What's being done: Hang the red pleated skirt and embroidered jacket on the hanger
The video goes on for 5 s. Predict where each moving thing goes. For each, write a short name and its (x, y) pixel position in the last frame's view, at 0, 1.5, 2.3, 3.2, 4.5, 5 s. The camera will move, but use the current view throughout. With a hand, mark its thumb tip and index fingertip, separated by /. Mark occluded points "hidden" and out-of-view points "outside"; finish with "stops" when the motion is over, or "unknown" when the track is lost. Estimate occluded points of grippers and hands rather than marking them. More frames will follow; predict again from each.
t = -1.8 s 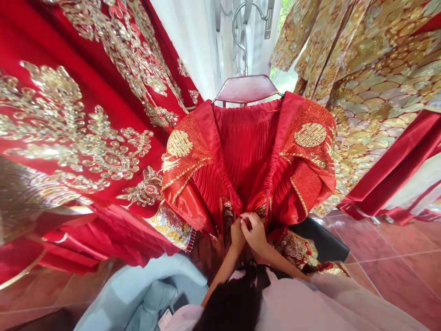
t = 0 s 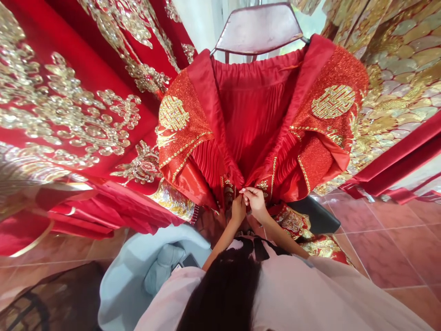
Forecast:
red pleated skirt with gold panels: (255, 133) (254, 131) (254, 136) (256, 135) (253, 140) (258, 142)
left hand: (243, 198)/(246, 204) (244, 179)/(245, 182) (248, 184)/(251, 186) (242, 177)/(245, 181) (245, 172)/(232, 173) (186, 189)/(194, 187)
right hand: (243, 189)/(242, 195) (246, 174)/(243, 183) (245, 168)/(246, 173) (253, 171)/(255, 171) (247, 180)/(245, 185) (250, 182)/(249, 188)

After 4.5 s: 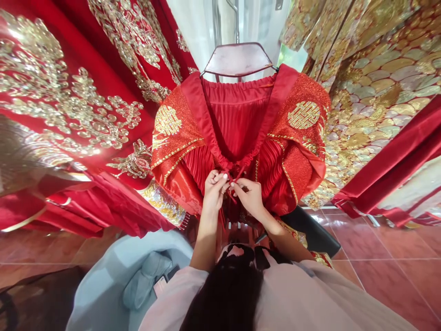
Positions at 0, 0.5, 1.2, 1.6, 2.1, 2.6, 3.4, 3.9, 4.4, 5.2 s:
red pleated skirt with gold panels: (239, 147) (241, 148) (241, 152) (245, 159) (242, 158) (240, 160) (237, 160) (240, 163) (242, 161) (237, 156)
left hand: (229, 176)/(219, 176) (169, 184)/(178, 184) (240, 171)/(241, 180) (166, 124)/(161, 139) (224, 134)/(219, 126) (216, 131)/(218, 135) (199, 96)/(184, 100) (207, 92)/(201, 98) (231, 101)/(232, 107) (200, 95)/(202, 99)
right hand: (231, 184)/(230, 189) (233, 185)/(232, 192) (238, 180)/(237, 187) (286, 135)/(286, 141) (280, 136)/(275, 137) (246, 125)/(242, 133) (273, 97)/(285, 105) (242, 120)/(243, 124) (247, 115)/(244, 115) (267, 101)/(255, 119)

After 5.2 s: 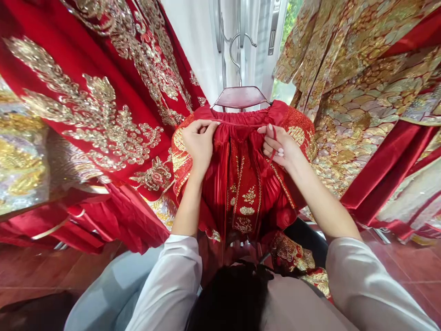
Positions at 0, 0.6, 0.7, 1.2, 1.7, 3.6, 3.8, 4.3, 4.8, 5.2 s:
left hand: (210, 122)/(212, 125) (228, 121)/(227, 127) (237, 127)/(235, 131) (240, 136)/(240, 138) (233, 135)/(232, 137) (233, 146)/(236, 146) (233, 146)/(235, 148) (234, 146)/(235, 147) (236, 145)/(239, 151) (233, 143)/(228, 151)
right hand: (264, 127)/(256, 140) (253, 119)/(242, 124) (245, 122)/(237, 124) (243, 132)/(237, 135) (249, 132)/(250, 134) (301, 169)/(299, 159) (354, 134)/(363, 144) (244, 147)/(248, 153) (246, 151)/(250, 152) (252, 150)/(255, 152)

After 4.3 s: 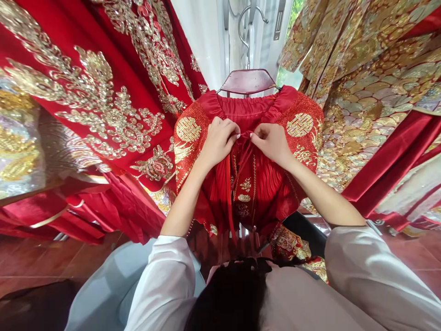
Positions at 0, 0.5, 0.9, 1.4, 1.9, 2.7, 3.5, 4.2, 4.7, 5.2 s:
left hand: (239, 135)/(239, 136) (242, 134)/(244, 141) (239, 131)/(233, 140) (240, 136)/(243, 136) (232, 134)/(226, 140) (217, 112)/(211, 114) (240, 118)/(242, 118) (232, 114)/(229, 116) (230, 118)/(223, 123) (213, 97)/(206, 110)
right hand: (249, 136)/(254, 143) (252, 140)/(256, 142) (257, 140)/(261, 141) (231, 144)/(238, 149) (260, 137)/(261, 135) (270, 131)/(272, 125) (246, 111)/(241, 117) (252, 108)/(256, 113) (257, 114)/(268, 115) (303, 98)/(297, 110)

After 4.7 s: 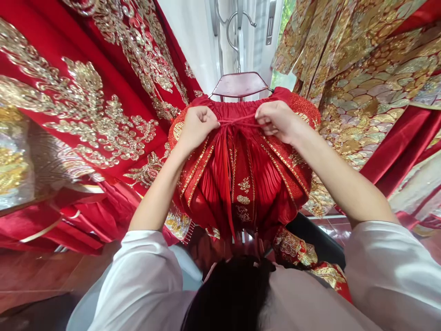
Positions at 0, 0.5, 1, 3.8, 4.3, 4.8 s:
red pleated skirt with gold panels: (244, 165) (242, 163) (245, 160) (274, 174) stops
left hand: (223, 122)/(217, 127) (206, 101)/(199, 115) (194, 114)/(195, 124) unknown
right hand: (251, 116)/(261, 117) (297, 98)/(291, 111) (299, 105)/(300, 110) (273, 218)/(262, 205) (200, 133)/(206, 134) outside/(283, 28)

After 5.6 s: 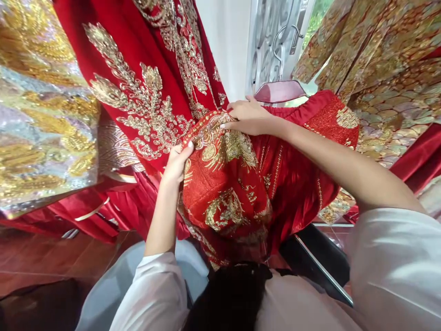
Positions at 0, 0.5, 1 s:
red and gold embroidered jacket: (226, 184) (237, 169) (246, 164)
left hand: (193, 144)/(195, 151) (233, 108)/(225, 123) (249, 113)/(241, 116)
right hand: (221, 128)/(232, 125) (248, 120)/(256, 126) (267, 127)/(272, 134)

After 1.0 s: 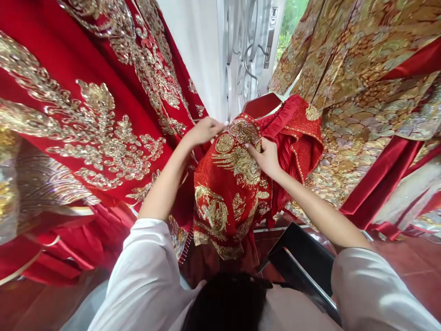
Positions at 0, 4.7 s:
red and gold embroidered jacket: (227, 184) (222, 164)
pink hanger with metal hook: (262, 106) (246, 105)
left hand: (227, 129)/(218, 133) (292, 100)/(291, 103)
right hand: (246, 145)/(251, 151) (330, 119)/(325, 123)

